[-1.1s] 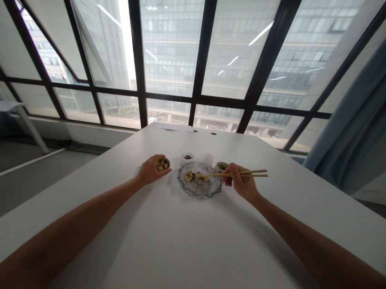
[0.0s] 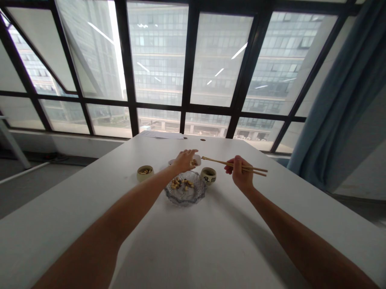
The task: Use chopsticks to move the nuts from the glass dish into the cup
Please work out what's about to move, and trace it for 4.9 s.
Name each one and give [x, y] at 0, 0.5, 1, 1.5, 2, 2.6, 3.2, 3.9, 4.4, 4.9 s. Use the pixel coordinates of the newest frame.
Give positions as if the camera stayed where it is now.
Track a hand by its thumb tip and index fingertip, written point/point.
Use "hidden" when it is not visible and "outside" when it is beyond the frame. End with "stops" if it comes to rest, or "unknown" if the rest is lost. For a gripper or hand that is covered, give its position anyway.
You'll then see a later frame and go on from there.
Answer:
wooden chopsticks: [235, 165] [225, 167] [215, 176] [215, 177] [219, 176] [218, 176] [224, 167] [221, 172] [224, 169] [217, 172]
left hand: [195, 167]/[198, 152] [199, 168]/[199, 153] [189, 165]/[187, 158] [153, 174]/[149, 163] [154, 174]/[147, 164] [154, 174]/[147, 164] [154, 175]/[147, 164] [154, 175]/[146, 163] [155, 180]/[148, 165] [156, 177]/[150, 166]
right hand: [236, 155]/[228, 164] [218, 161]/[218, 167] [208, 166]/[208, 179] [208, 168]/[209, 180] [211, 167]/[213, 179] [211, 167]/[212, 179] [219, 160]/[218, 166] [215, 162]/[215, 173] [226, 155]/[222, 168] [224, 157]/[216, 169]

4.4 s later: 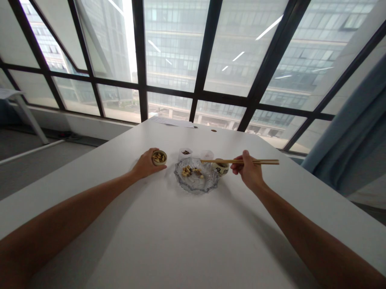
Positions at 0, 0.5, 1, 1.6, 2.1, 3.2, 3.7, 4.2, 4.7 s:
wooden chopsticks: [240, 161] [234, 163] [207, 155] [230, 172] [238, 172] [239, 173] [224, 152] [229, 167] [233, 168]
left hand: [165, 166]/[159, 151] [167, 163]/[161, 151] [169, 170]/[165, 155] [168, 165]/[162, 153] [166, 162]/[157, 152] [188, 155]/[186, 140] [192, 155]/[192, 139] [190, 155]/[185, 143] [166, 157]/[163, 151]
right hand: [244, 147]/[237, 161] [245, 148]/[232, 161] [207, 141]/[200, 154] [226, 161]/[222, 172] [242, 160]/[233, 171] [239, 163]/[229, 170] [221, 142]/[215, 151] [224, 156]/[221, 169] [229, 157]/[226, 170]

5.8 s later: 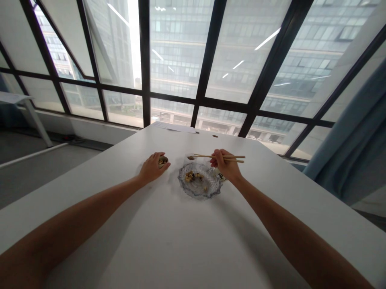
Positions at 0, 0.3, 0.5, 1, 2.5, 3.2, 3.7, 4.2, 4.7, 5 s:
wooden chopsticks: [218, 157] [236, 167] [238, 171] [234, 173] [227, 172] [251, 161] [255, 162] [251, 162] [231, 171] [232, 171]
left hand: [168, 163]/[165, 155] [168, 163]/[165, 154] [168, 163]/[165, 155] [168, 163]/[165, 155] [171, 170]/[166, 157] [201, 159]/[197, 147] [209, 163]/[216, 147] [210, 165]/[211, 149] [187, 159]/[186, 152] [165, 159]/[161, 152]
right hand: [216, 149]/[213, 158] [231, 154]/[227, 169] [230, 157]/[229, 174] [225, 161]/[226, 177] [220, 163]/[220, 174] [257, 149]/[246, 160] [259, 149]/[247, 160] [253, 149]/[241, 161] [226, 163]/[225, 174] [230, 160]/[226, 171]

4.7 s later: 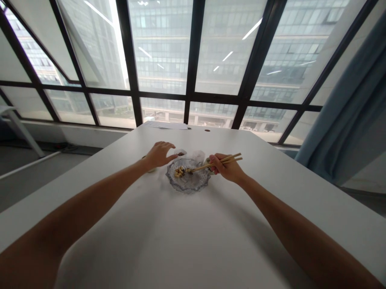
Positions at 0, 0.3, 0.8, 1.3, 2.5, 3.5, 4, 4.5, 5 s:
wooden chopsticks: [217, 163] [218, 163] [229, 156] [218, 163] [228, 153] [206, 151] [215, 165] [217, 169] [219, 177]
left hand: [177, 155]/[175, 149] [155, 158]/[151, 151] [156, 161]/[151, 155] [156, 161]/[152, 154] [157, 165]/[150, 155] [183, 158]/[182, 143] [182, 156]/[176, 146] [161, 164]/[157, 153] [158, 164]/[148, 153]
right hand: [210, 156]/[212, 167] [214, 153]/[213, 164] [224, 145]/[220, 156] [211, 155]/[213, 166] [228, 139]/[224, 153] [202, 144]/[202, 153] [212, 154]/[210, 165] [213, 161]/[210, 170] [214, 170]/[211, 178]

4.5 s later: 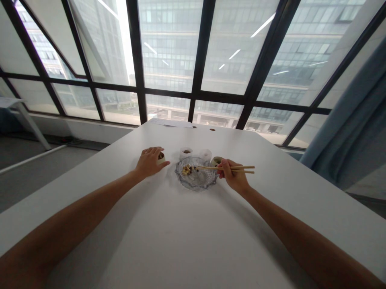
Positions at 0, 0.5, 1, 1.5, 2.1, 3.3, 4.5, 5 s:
wooden chopsticks: [226, 169] [227, 176] [227, 178] [226, 177] [228, 172] [226, 163] [249, 154] [266, 157]
small dark nut: hidden hidden hidden hidden hidden hidden [209, 154] [222, 154]
left hand: [168, 162]/[165, 150] [165, 161]/[155, 149] [165, 161]/[156, 149] [166, 163]/[159, 149] [167, 165]/[161, 150] [167, 164]/[160, 150] [166, 163]/[159, 149] [165, 160]/[156, 149]
right hand: [222, 160]/[218, 169] [222, 169]/[218, 177] [217, 172]/[219, 180] [217, 170]/[218, 179] [223, 164]/[222, 174] [217, 155]/[219, 166] [248, 141]/[242, 153] [264, 143]/[257, 155]

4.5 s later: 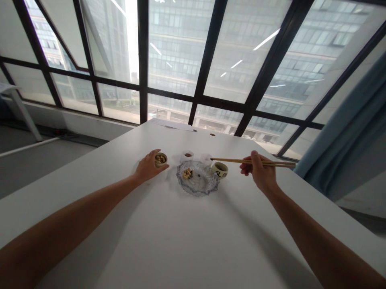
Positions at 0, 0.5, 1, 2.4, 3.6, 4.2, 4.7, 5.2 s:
wooden chopsticks: [252, 162] [269, 167] [277, 168] [227, 174] [224, 174] [223, 174] [222, 173] [263, 170]
small dark nut: [212, 159] [225, 160] [232, 161] hidden hidden hidden hidden hidden
left hand: [167, 165]/[160, 150] [166, 162]/[156, 149] [222, 175]/[220, 158] [171, 157]/[170, 149] [167, 159]/[164, 152] stops
right hand: [253, 149]/[245, 161] [268, 153]/[259, 164] [276, 155]/[265, 165] [221, 164]/[219, 176] [218, 167]/[219, 177] [217, 167]/[218, 178] [216, 164]/[216, 175] [254, 159]/[247, 168]

